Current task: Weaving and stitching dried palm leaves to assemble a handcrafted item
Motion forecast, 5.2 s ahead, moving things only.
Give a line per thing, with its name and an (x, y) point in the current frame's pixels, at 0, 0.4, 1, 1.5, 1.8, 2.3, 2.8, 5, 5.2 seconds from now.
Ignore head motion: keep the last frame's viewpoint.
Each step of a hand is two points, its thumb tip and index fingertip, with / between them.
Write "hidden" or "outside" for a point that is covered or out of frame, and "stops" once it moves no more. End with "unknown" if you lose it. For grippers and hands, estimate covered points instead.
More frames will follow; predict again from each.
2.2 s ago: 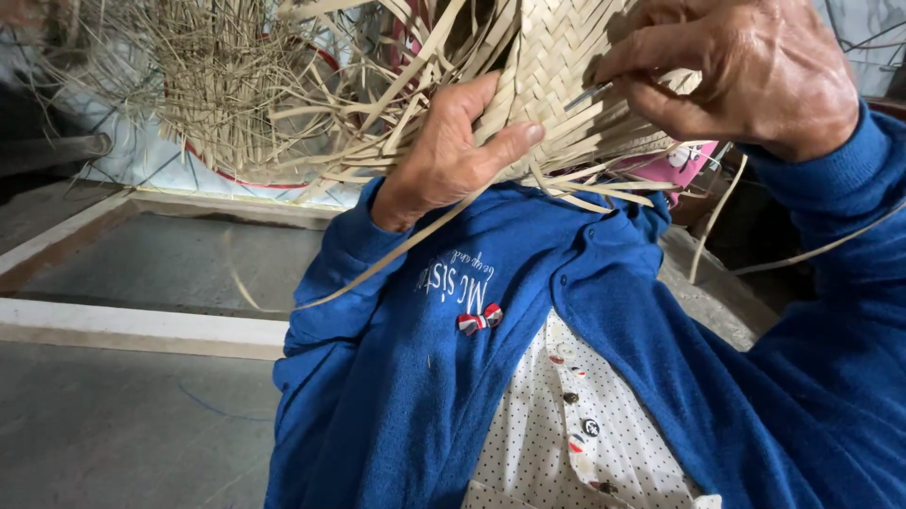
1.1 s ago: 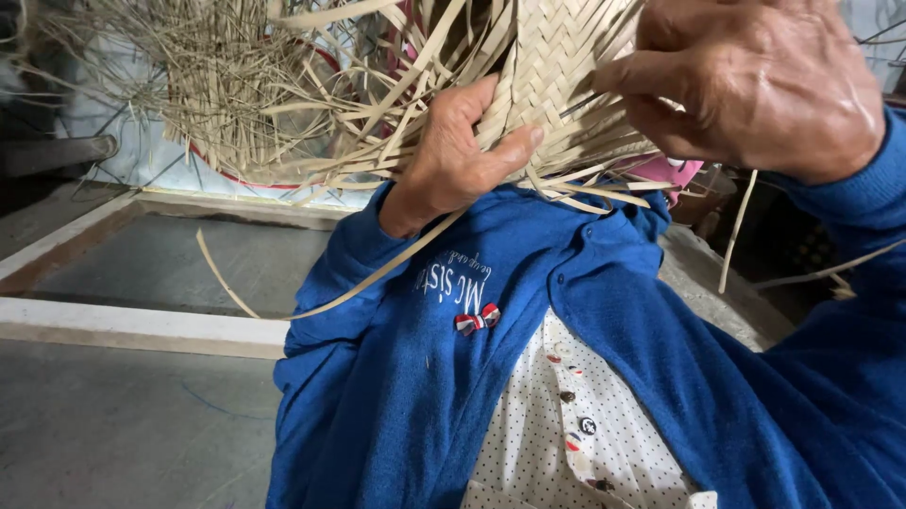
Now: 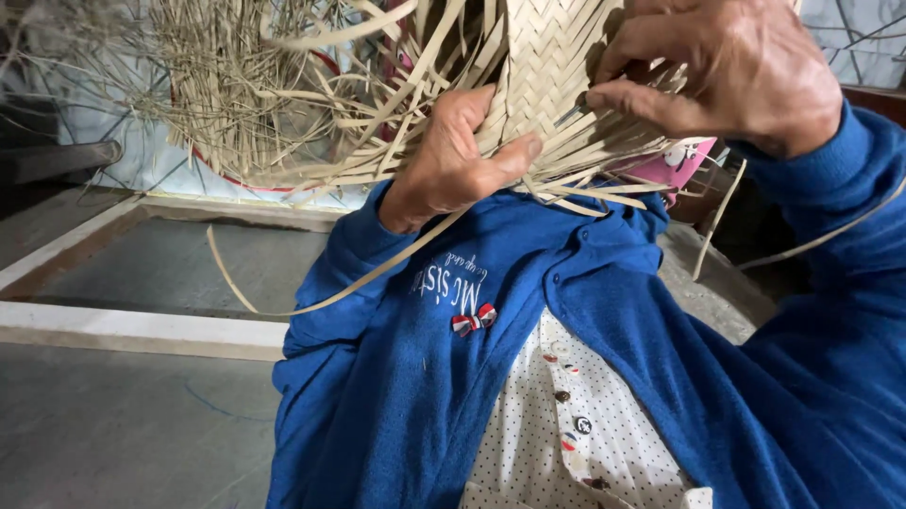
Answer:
woven palm-leaf basket: (559, 71) (551, 71) (544, 72) (543, 72) (545, 71) (543, 71) (537, 70) (527, 61) (530, 59)
metal weaving awl with wrapped handle: (579, 103) (571, 104) (562, 104) (561, 104) (563, 103) (560, 105) hidden (531, 68) (533, 67)
long dried palm-leaf strip: (375, 273) (375, 273) (375, 273) (375, 273) (375, 273) (375, 273) (375, 273) (224, 228) (226, 246)
left hand: (541, 143)/(559, 118) (531, 138)/(533, 140) (521, 102)/(558, 98) (520, 104)/(512, 138) (506, 90)/(477, 136) (509, 85)/(478, 132) (496, 88)/(487, 123) (271, 341)/(273, 358) (33, 364)/(40, 378)
right hand: (587, 96)/(609, 78) (586, 94)/(595, 82) (573, 89)/(595, 74) (571, 93)/(594, 78) (568, 95)/(594, 76) (563, 94)/(588, 79) (552, 96)/(577, 80) (539, 57)/(566, 39) (537, 56)/(564, 42)

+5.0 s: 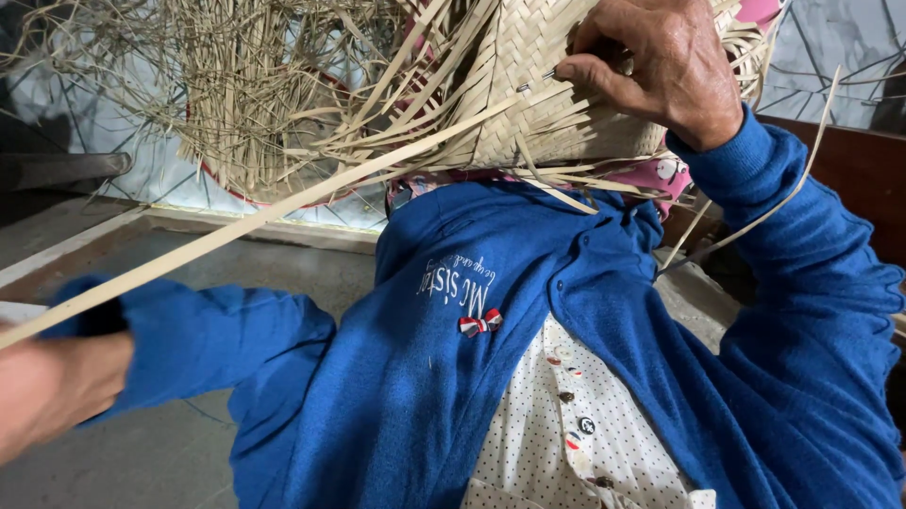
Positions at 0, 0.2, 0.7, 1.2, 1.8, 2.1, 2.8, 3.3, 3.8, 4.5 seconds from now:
woven palm-leaf basket: (545, 71) (548, 68) (547, 58) (550, 29) (537, 37) (536, 34) (541, 41) (539, 40) (543, 43) (553, 49)
long dried palm-leaf strip: (241, 226) (241, 245) (453, 248) (388, 254) outside (280, 188) (507, 158) (508, 154) (509, 160) (520, 174)
left hand: (281, 335)/(282, 353) (50, 339)/(53, 356) (517, 112)/(521, 115) (499, 116)/(520, 116) (173, 69)/(220, 102) outside (492, 112)/(504, 87) (495, 115)/(494, 122) (504, 113)/(497, 131) (516, 109)/(513, 118)
right hand: (557, 66)/(580, 53) (555, 64)/(579, 54) (550, 65)/(581, 52) (548, 68)/(578, 51) (545, 79)/(577, 63) (541, 73)/(571, 57) (539, 78)/(572, 59) (541, 74)/(574, 60) (544, 76)/(576, 77) (549, 84)/(582, 81)

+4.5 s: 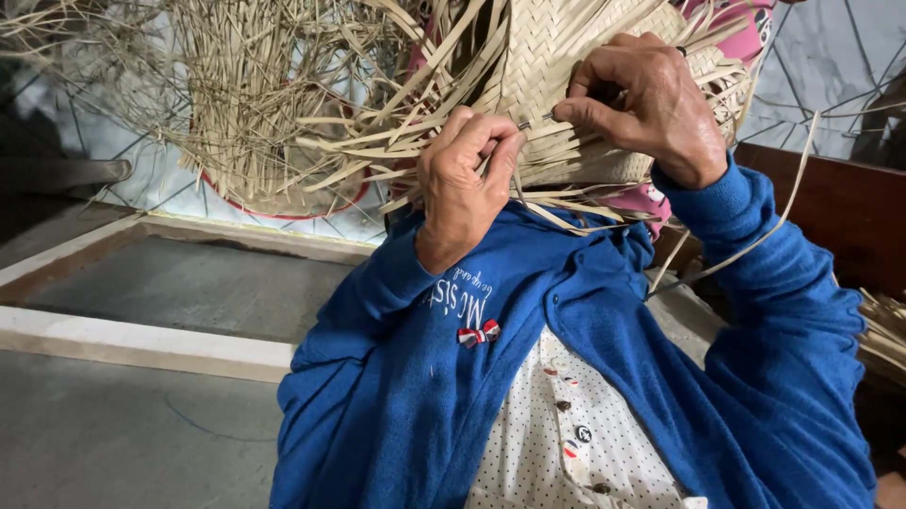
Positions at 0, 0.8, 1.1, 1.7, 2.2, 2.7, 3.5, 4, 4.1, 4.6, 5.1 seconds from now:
woven palm-leaf basket: (552, 78) (555, 82) (556, 81) (557, 72) (572, 84) (583, 88) (575, 81) (579, 86) stops
metal weaving awl with wrapped handle: (548, 116) (554, 116) (554, 117) (709, 39) hidden hidden (597, 137) (704, 40) (706, 31) (575, 139) (724, 143)
long dried palm-leaf strip: (520, 194) (548, 208) (549, 210) (555, 210) (568, 115) (658, 123) hidden hidden hidden hidden hidden
left hand: (517, 132)/(515, 140) (524, 128)/(517, 139) (534, 128)/(523, 130) (541, 106)/(512, 101) (531, 109)/(531, 104) (531, 101)/(490, 107) (561, 100)/(560, 119) (542, 115)/(543, 116) (537, 109)/(525, 120) (520, 122)/(531, 113) (532, 153)/(537, 126)
right hand: (548, 109)/(579, 107) (556, 110)/(585, 108) (556, 111)/(585, 107) (545, 103)/(589, 93) (596, 67)/(652, 57) (685, 89)/(722, 63) (580, 97)/(591, 101) (707, 14)/outside (700, 27)/outside (580, 127)/(608, 138) (589, 150)/(585, 151)

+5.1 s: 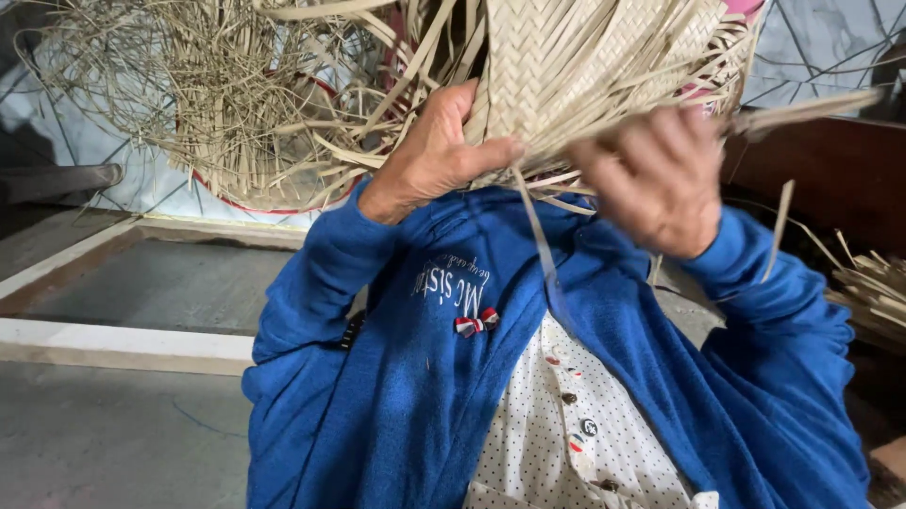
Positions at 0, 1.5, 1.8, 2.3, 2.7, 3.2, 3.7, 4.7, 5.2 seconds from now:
woven palm-leaf basket: (563, 73) (528, 71) (519, 68) (523, 66) (516, 74) (513, 76) (519, 78) (531, 77) (536, 79)
metal weaving awl with wrapped handle: (729, 124) (531, 123) (518, 114) (527, 93) (519, 106) (519, 101) (527, 102) (537, 102) (540, 104)
long dried palm-leaf strip: (539, 240) (557, 252) (568, 168) (498, 142) (489, 162) (494, 163) (497, 163) (505, 176) (530, 223)
left hand: (522, 145)/(527, 115) (499, 137)/(452, 64) (495, 125)/(488, 136) (479, 173)/(482, 186) (486, 132)/(465, 154) (466, 135)/(460, 150) (476, 125)/(475, 142) (490, 121)/(492, 125) (503, 118)/(500, 116)
right hand: (583, 139)/(579, 139) (544, 111)/(546, 111) (538, 102)/(545, 100) (533, 83)/(547, 76) (522, 94)/(538, 91) (523, 90)/(547, 86) (532, 89)/(551, 91) (541, 92)/(562, 95) (545, 93)/(562, 95)

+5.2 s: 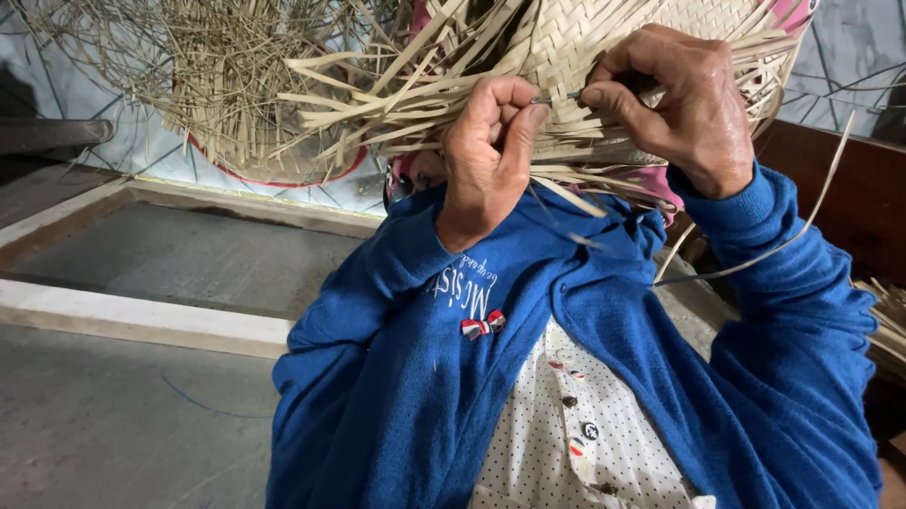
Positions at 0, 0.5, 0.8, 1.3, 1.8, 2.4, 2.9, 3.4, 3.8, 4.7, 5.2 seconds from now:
woven palm-leaf basket: (573, 68) (574, 62) (577, 60) (610, 64) (599, 67) (608, 66) (598, 66) (592, 64) (596, 64) (599, 76) (606, 71)
metal weaving awl with wrapped handle: (575, 95) (724, 67) (580, 96) (607, 97) (631, 97) (663, 97) (894, 32) (611, 98) (795, 86) (597, 123) (593, 116)
long dried palm-leaf strip: (552, 219) (558, 221) (492, 204) (519, 227) (669, 81) hidden hidden hidden hidden hidden hidden
left hand: (537, 107)/(534, 105) (544, 102)/(526, 113) (553, 110)/(527, 33) (574, 114)/(548, 118) (554, 105)/(525, 126) (570, 129)/(556, 124) (555, 98)/(517, 120) (555, 86)/(542, 107) (552, 121)/(556, 120) (555, 136)/(566, 125) (559, 125)/(576, 104)
right hand: (582, 84)/(598, 87) (571, 90)/(587, 93) (581, 83)/(615, 82) (621, 81)/(634, 70) outside/(828, 16) (648, 50)/(650, 55) (681, 88)/(727, 23) (616, 89)/(662, 85) (627, 117)/(623, 124) (611, 101)/(655, 117) (590, 104)/(645, 100)

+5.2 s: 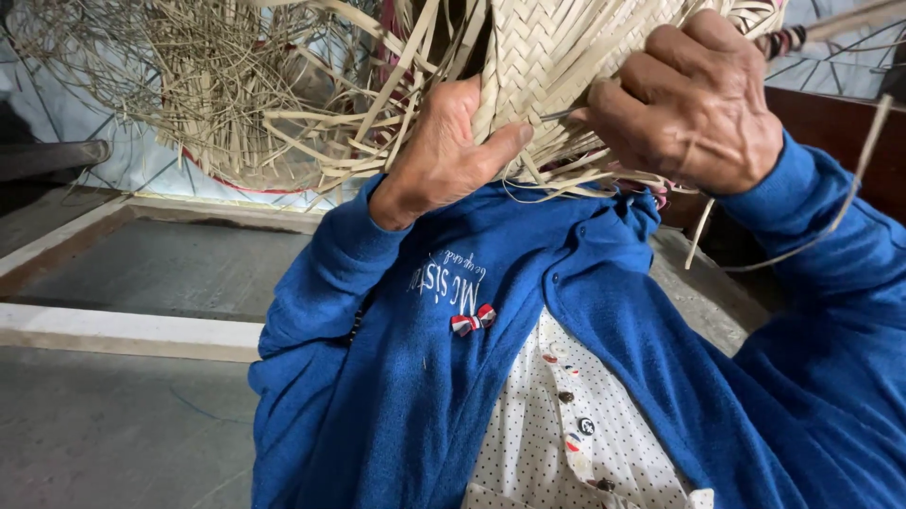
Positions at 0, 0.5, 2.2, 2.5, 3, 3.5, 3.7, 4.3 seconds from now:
woven palm-leaf basket: (566, 71) (562, 62) (538, 52) (573, 52) stops
metal weaving awl with wrapped handle: (562, 115) (549, 105) (581, 75) (639, 66) (639, 66) (639, 66) (639, 66) (617, 69)
long dried palm-leaf strip: (535, 199) (535, 199) (427, 213) (554, 128) (572, 214) (506, 222) (497, 238) (535, 300)
left hand: (530, 125)/(546, 103) (522, 110)/(525, 69) (393, 114)/(393, 101) (539, 151)/(535, 164) (529, 240)/(518, 247) (530, 103)/(529, 101) (523, 91)/(521, 94) (494, 90)/(502, 91)
right hand: (562, 101)/(618, 92) (555, 96)/(600, 90) (551, 107)/(561, 54) (576, 103)/(575, 110) (643, 28)/(647, 60) (504, 263)/(530, 265) (502, 293)/(525, 283) (613, 96)/(619, 87)

